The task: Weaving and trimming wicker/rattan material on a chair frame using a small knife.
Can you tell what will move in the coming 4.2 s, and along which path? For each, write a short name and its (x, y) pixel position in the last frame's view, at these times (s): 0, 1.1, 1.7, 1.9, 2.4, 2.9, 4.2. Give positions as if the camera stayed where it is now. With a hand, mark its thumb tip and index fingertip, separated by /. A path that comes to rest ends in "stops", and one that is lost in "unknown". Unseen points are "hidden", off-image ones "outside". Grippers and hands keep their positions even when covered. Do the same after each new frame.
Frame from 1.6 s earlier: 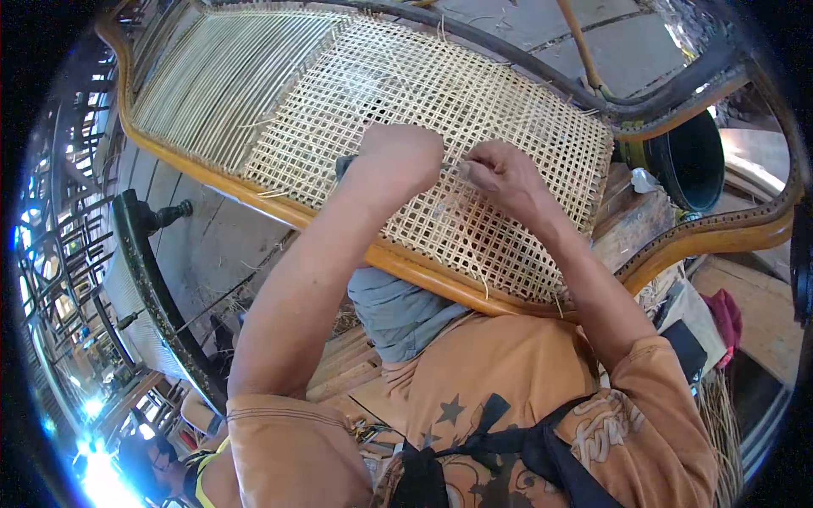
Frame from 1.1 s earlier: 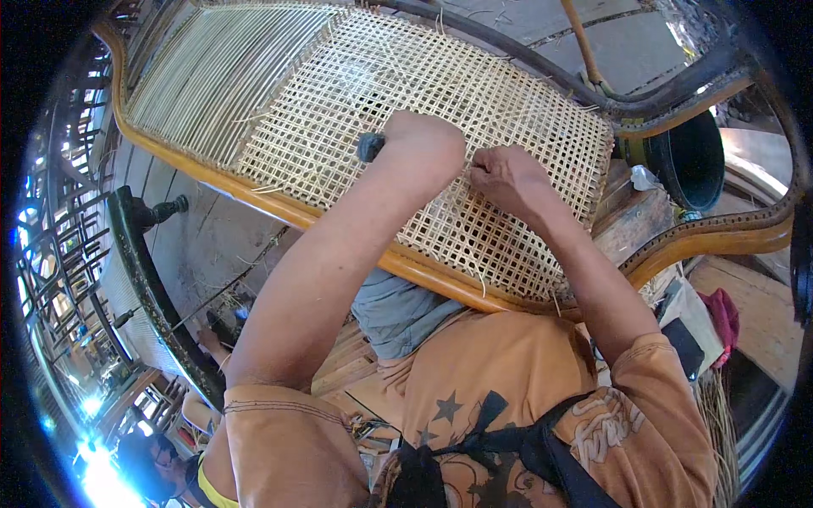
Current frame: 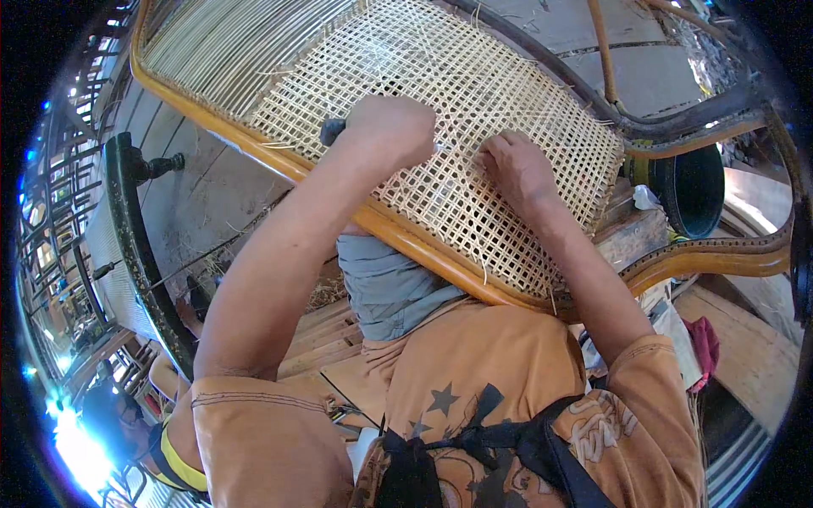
small knife with dark wrapped handle: (375, 136) (390, 116) (391, 125) (428, 107) (382, 111) (448, 139) (383, 114)
left hand: (414, 141)/(410, 139) (442, 148)/(435, 146) (443, 152)/(440, 151) (458, 154)/(457, 151) (437, 144)/(437, 142) (467, 156)/(441, 166) (441, 149)/(436, 142)
right hand: (486, 157)/(488, 151) (478, 167)/(483, 172) (476, 169)/(484, 169) (469, 169)/(476, 164) (482, 155)/(487, 158) (482, 159)/(487, 163) (472, 157)/(478, 159)

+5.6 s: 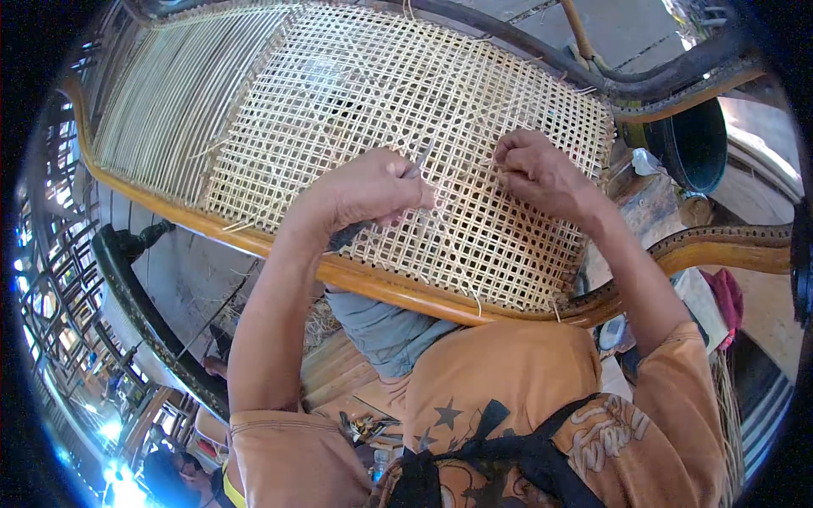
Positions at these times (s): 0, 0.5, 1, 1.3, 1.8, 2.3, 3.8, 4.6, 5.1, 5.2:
small knife with dark wrapped handle: (381, 203) (340, 254) (286, 288) (289, 348) (368, 177) (314, 196) (329, 177) (317, 180) (311, 192) (298, 192)
thin rattan weaving strand: (460, 193) (394, 220) (361, 244) (345, 270) (436, 182) (426, 195) (418, 187) hidden hidden hidden
left hand: (416, 199)/(401, 209) (344, 257)/(330, 256) (295, 297)/(297, 290) (305, 335)/(299, 331) (372, 191)/(352, 195) (388, 183)/(370, 185) (402, 191)/(376, 181) (390, 190)/(379, 188) (361, 189)/(334, 180) (354, 187)/(326, 178)
right hand: (504, 180)/(511, 175) (493, 177)/(506, 165) (497, 161)/(499, 153) (399, 213)/(392, 200) (455, 188)/(456, 181) (446, 194)/(457, 199) (433, 184)/(446, 186) (434, 201)/(446, 202) (419, 197)/(420, 183) (420, 196)/(423, 182)

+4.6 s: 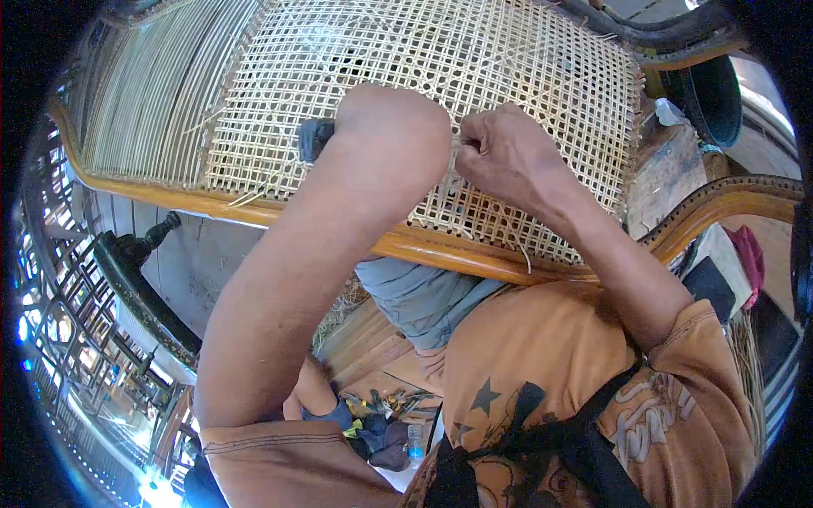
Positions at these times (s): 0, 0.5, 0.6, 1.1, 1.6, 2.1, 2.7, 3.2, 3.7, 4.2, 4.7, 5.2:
small knife with dark wrapped handle: (328, 140) (322, 154) (307, 156) (373, 150) (369, 146) (452, 214) (393, 134) (390, 121) (403, 114) (391, 131) (293, 299) (547, 242)
thin rattan weaving strand: hidden hidden hidden (434, 146) (417, 142) (468, 174) (477, 188) (451, 160) (458, 144) (491, 109) hidden hidden
left hand: (414, 142)/(400, 142) (381, 144)/(347, 139) (372, 142)/(338, 137) (363, 168)/(342, 177) (384, 162)/(340, 159) (460, 233)/(439, 217) (401, 148)/(377, 154) (390, 148)/(371, 161) (395, 155)/(385, 161) (409, 149)/(375, 156) (299, 277)/(305, 285) (566, 237)/(559, 224)
right hand: (464, 151)/(476, 152) (446, 149)/(446, 133) (447, 148)/(448, 132) (450, 141)/(451, 130) (436, 133)/(447, 135) (468, 153)/(468, 141) (455, 144)/(460, 134) (450, 139)/(455, 131) (479, 142)/(495, 138) (521, 79)/(527, 96) (533, 122)/(532, 124) (547, 264)/(533, 245)

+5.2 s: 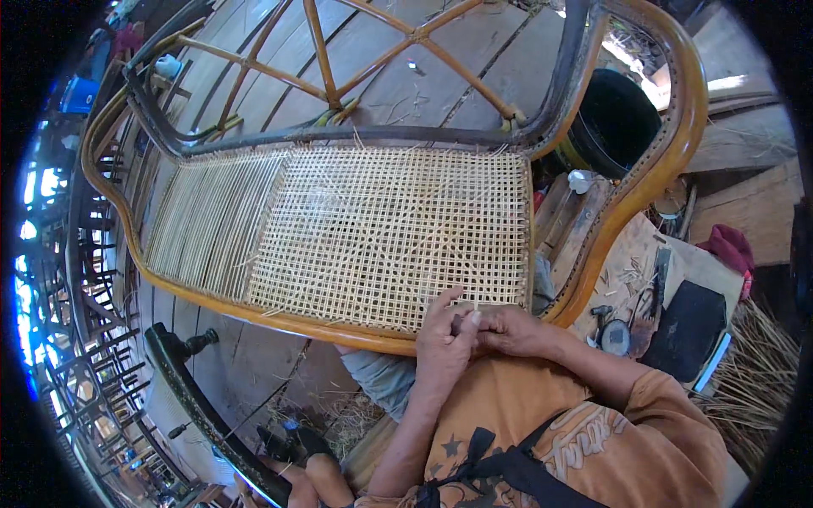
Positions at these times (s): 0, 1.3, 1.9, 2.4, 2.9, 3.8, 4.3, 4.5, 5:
small knife with dark wrapped handle: (460, 321) (439, 280) (463, 277) (450, 275) (453, 271) (450, 280) (461, 256) (458, 252) (453, 267)
left hand: (471, 314)/(468, 308) (421, 280)/(418, 269) (362, 263)/(366, 251) stops
right hand: (474, 340)/(462, 329) (445, 299)/(448, 298) (444, 270)/(466, 281) (438, 274)/(462, 280) (438, 266)/(463, 275) (429, 272)/(449, 280) (438, 259)/(462, 255) (440, 259)/(467, 255) (426, 262)/(444, 267)

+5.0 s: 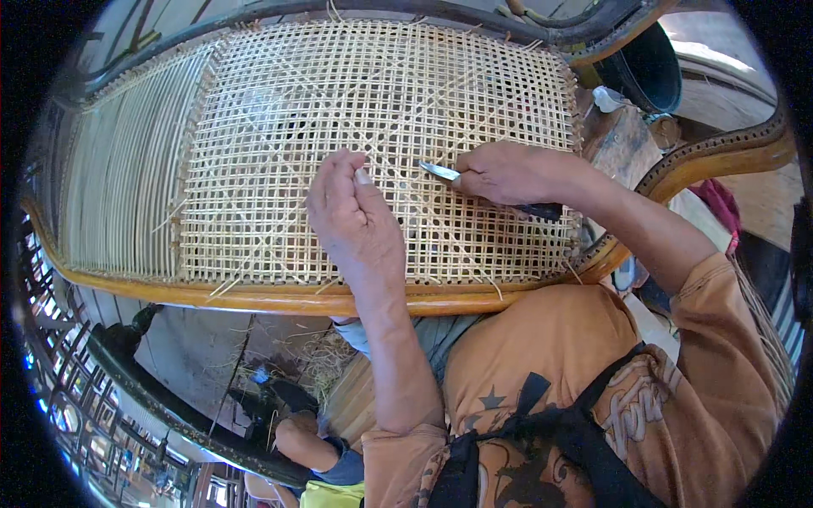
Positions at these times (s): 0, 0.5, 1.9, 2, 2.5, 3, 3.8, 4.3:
small knife with dark wrapped handle: (489, 189) (499, 175) (495, 200) (501, 164) (573, 72) (579, 76) (497, 154) (488, 155)
thin rattan weaving strand: hidden hidden (442, 179) (448, 145) (486, 113) (487, 119) (439, 159) (431, 165)
left hand: (356, 179)/(358, 163) (356, 177)/(359, 163) (413, 186)/(404, 171) (415, 182)/(409, 170) (410, 178)/(407, 174) (411, 175)/(406, 174) (408, 182)/(404, 178) (410, 183)/(404, 177)
right hand: (453, 181)/(471, 186) (475, 181)/(490, 172) (455, 170)/(472, 194) (466, 133)/(482, 161) (577, 67)/(588, 71) (582, 80)/(595, 83) (488, 153)/(509, 159) (486, 159)/(507, 160)

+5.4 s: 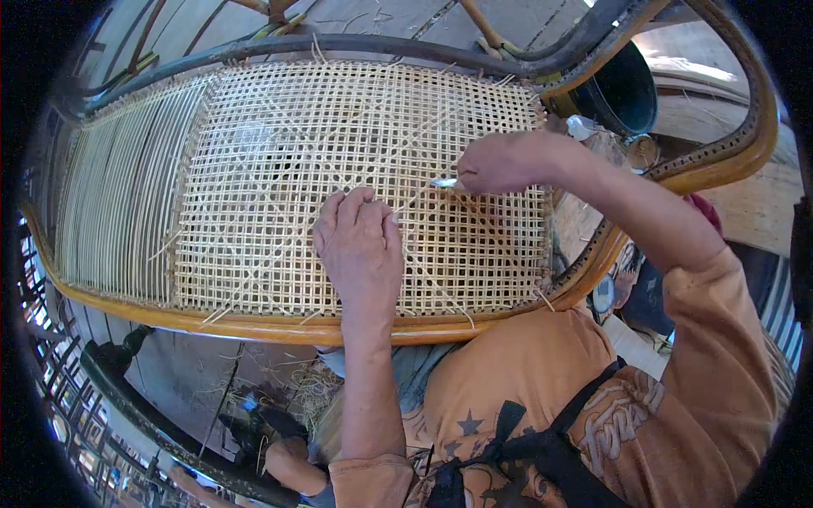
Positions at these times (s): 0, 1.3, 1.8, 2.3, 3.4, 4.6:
small knife with dark wrapped handle: (467, 183) (456, 200) (455, 199) (463, 206) (479, 170) (477, 158)
thin rattan weaving strand: hidden (407, 203) (410, 199) (383, 197) (415, 193) hidden
right hand: (460, 187)/(478, 183) (451, 201)/(466, 201) (447, 197)/(466, 204) (430, 182)/(440, 201) (474, 174)/(493, 168) (472, 171)/(480, 166)

